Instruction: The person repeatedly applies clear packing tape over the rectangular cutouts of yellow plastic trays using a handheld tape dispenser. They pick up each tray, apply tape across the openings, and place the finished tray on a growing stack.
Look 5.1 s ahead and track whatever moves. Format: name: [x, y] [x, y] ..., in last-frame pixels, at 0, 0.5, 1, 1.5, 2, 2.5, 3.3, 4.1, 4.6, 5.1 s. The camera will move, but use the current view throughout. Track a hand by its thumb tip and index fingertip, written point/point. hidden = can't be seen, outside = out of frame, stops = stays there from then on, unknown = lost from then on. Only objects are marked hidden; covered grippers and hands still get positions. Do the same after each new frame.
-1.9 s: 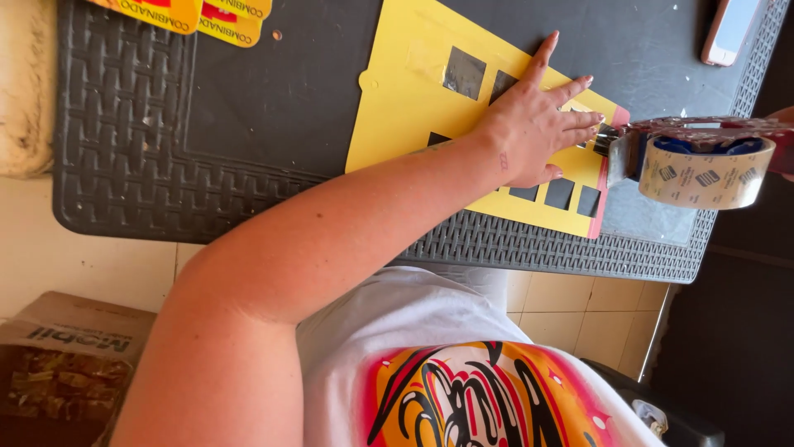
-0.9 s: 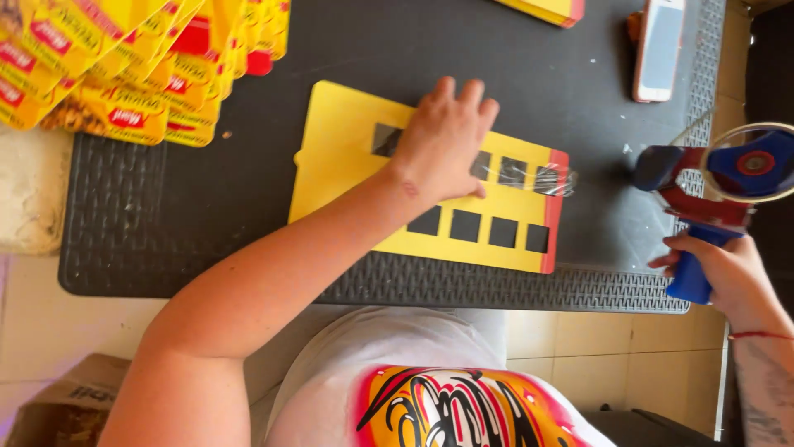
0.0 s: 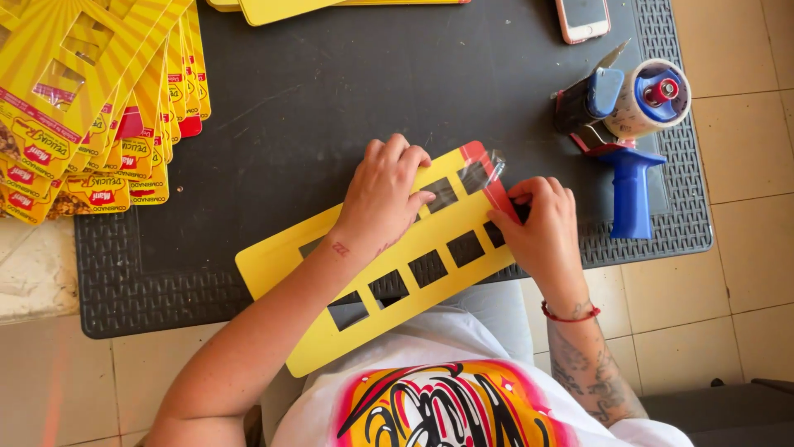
yellow tray with cutouts: [385, 255] [401, 189] [403, 181] [407, 185] [413, 187] [411, 186] [432, 196] [424, 202] [386, 205] [364, 190]
left hand: [424, 196]/[423, 170] [411, 80]/[398, 103] [354, 78]/[348, 111] [342, 99]/[345, 116] [342, 117]/[349, 142] [352, 157]/[389, 117] [399, 214]/[420, 180] [429, 100]/[412, 127] [403, 92]/[389, 118] [410, 85]/[402, 43]
right hand: [494, 215]/[516, 198] [487, 88]/[514, 65] outside [385, 4]/[396, 8] outside/[410, 6] outside outside/[489, 7] [471, 24]/outside [529, 68]/[528, 63] [498, 64]/[505, 55]

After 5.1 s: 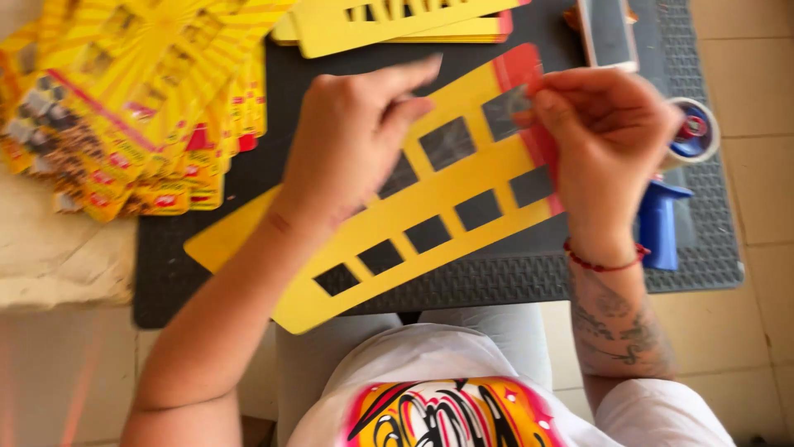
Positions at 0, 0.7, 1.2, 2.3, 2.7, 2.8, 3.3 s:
red and blue tape dispenser: [676, 161] [680, 135] [694, 186] [609, 264] [570, 251] [567, 248] [489, 223]
yellow tray with cutouts: [397, 205] [369, 171] stops
left hand: [449, 110]/[444, 74] [492, 132]/[497, 116] [495, 170]/[530, 124] [459, 177]/[477, 172] [430, 198]/[453, 176] [435, 193]/[453, 174] [439, 191]/[445, 189]
right hand: [530, 94]/[536, 86] [628, 212]/[653, 208] [572, 198]/[617, 153] [546, 194]/[548, 177] [564, 190]/[554, 179] [567, 190]/[554, 181] [568, 184]/[606, 158]

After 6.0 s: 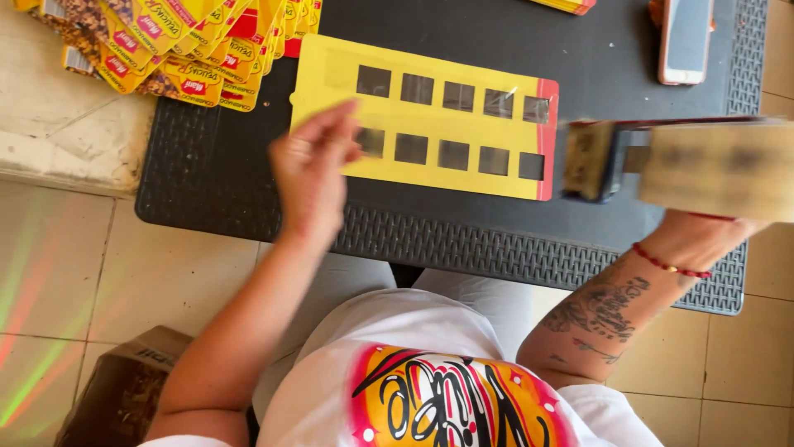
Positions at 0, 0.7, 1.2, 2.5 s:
red and blue tape dispenser: [682, 161] [641, 144] [620, 148] [634, 153]
left hand: [350, 119]/[348, 99] [355, 121]/[314, 56] [356, 118]/[321, 64] [436, 204]/[435, 134]
right hand: outside [734, 160]/[705, 126] [714, 145]/[702, 164] [756, 144]/[753, 168]

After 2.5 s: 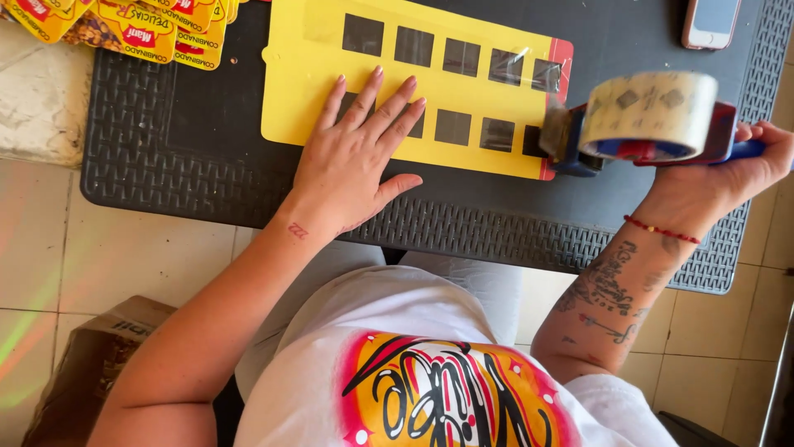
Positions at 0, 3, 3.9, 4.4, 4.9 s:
red and blue tape dispenser: [639, 124] hidden [655, 231] [729, 227] [659, 244]
yellow tray with cutouts: hidden outside outside [439, 135] [442, 139]
left hand: [425, 180]/[425, 99] outside outside [427, 242]/[420, 167] [542, 270]/[564, 187]

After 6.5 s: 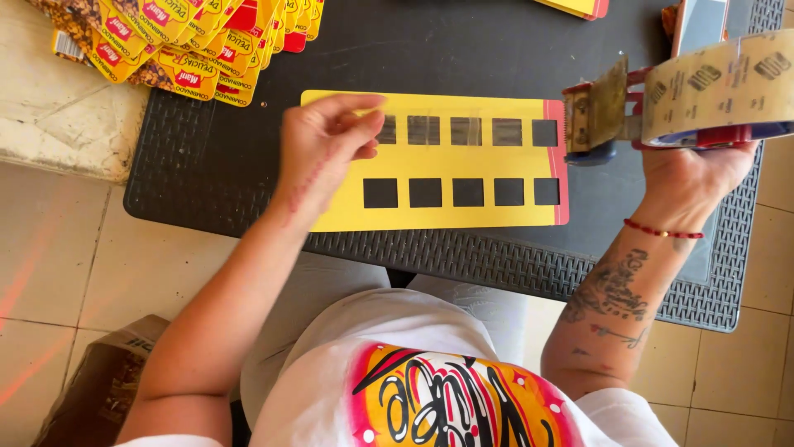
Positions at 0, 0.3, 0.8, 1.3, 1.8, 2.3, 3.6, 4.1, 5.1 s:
red and blue tape dispenser: [682, 109] [668, 96] [632, 93] [615, 96] [600, 94] [602, 102] [615, 127] [712, 204] [690, 279]
yellow tray with cutouts: [434, 161] [434, 161] [434, 161] [434, 161] [434, 161] [434, 161] [434, 161] [429, 164] [472, 115]
left hand: [386, 118]/[390, 107] [352, 107]/[339, 118] [356, 108]/[336, 121] [354, 111]/[338, 121] [343, 113]/[326, 120] [386, 150]/[399, 109] [386, 153]/[398, 114] [378, 150]/[343, 74] [535, 200]/[555, 168]
right hand: [741, 107]/[723, 75] [730, 102]/[707, 68] [732, 79]/[716, 93] [718, 76]/[706, 100] [719, 61]/[713, 95] [703, 62]/[708, 93] [729, 16]/[751, 21] outside [770, 204]/[733, 224]

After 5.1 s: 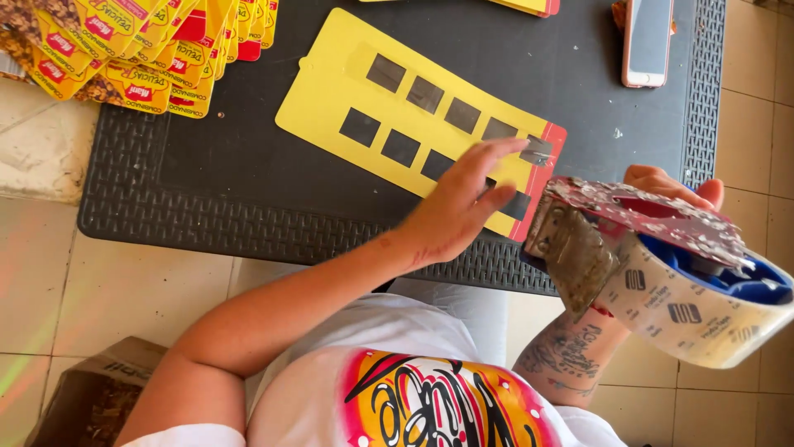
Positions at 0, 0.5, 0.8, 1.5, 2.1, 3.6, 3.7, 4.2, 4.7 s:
red and blue tape dispenser: [658, 261] [672, 275] [661, 274] [662, 204] [637, 180] [592, 154] [593, 153] [594, 150] [612, 163]
left hand: [504, 192]/[523, 160] [516, 170]/[519, 158] [542, 195]/[549, 194] [357, 105]/[352, 121] [357, 100]/[359, 103] [345, 108]/[331, 111] [345, 107]/[330, 108] [417, 158]/[437, 134] [454, 211]/[464, 142]
right hand: [726, 183]/[694, 205] [742, 203]/[702, 204] [725, 199]/[682, 201] [726, 186]/[700, 171] [715, 188]/[681, 155] [670, 154]/[654, 152] [670, 153]/[652, 148] [674, 153]/[659, 166] [713, 151]/[713, 180]

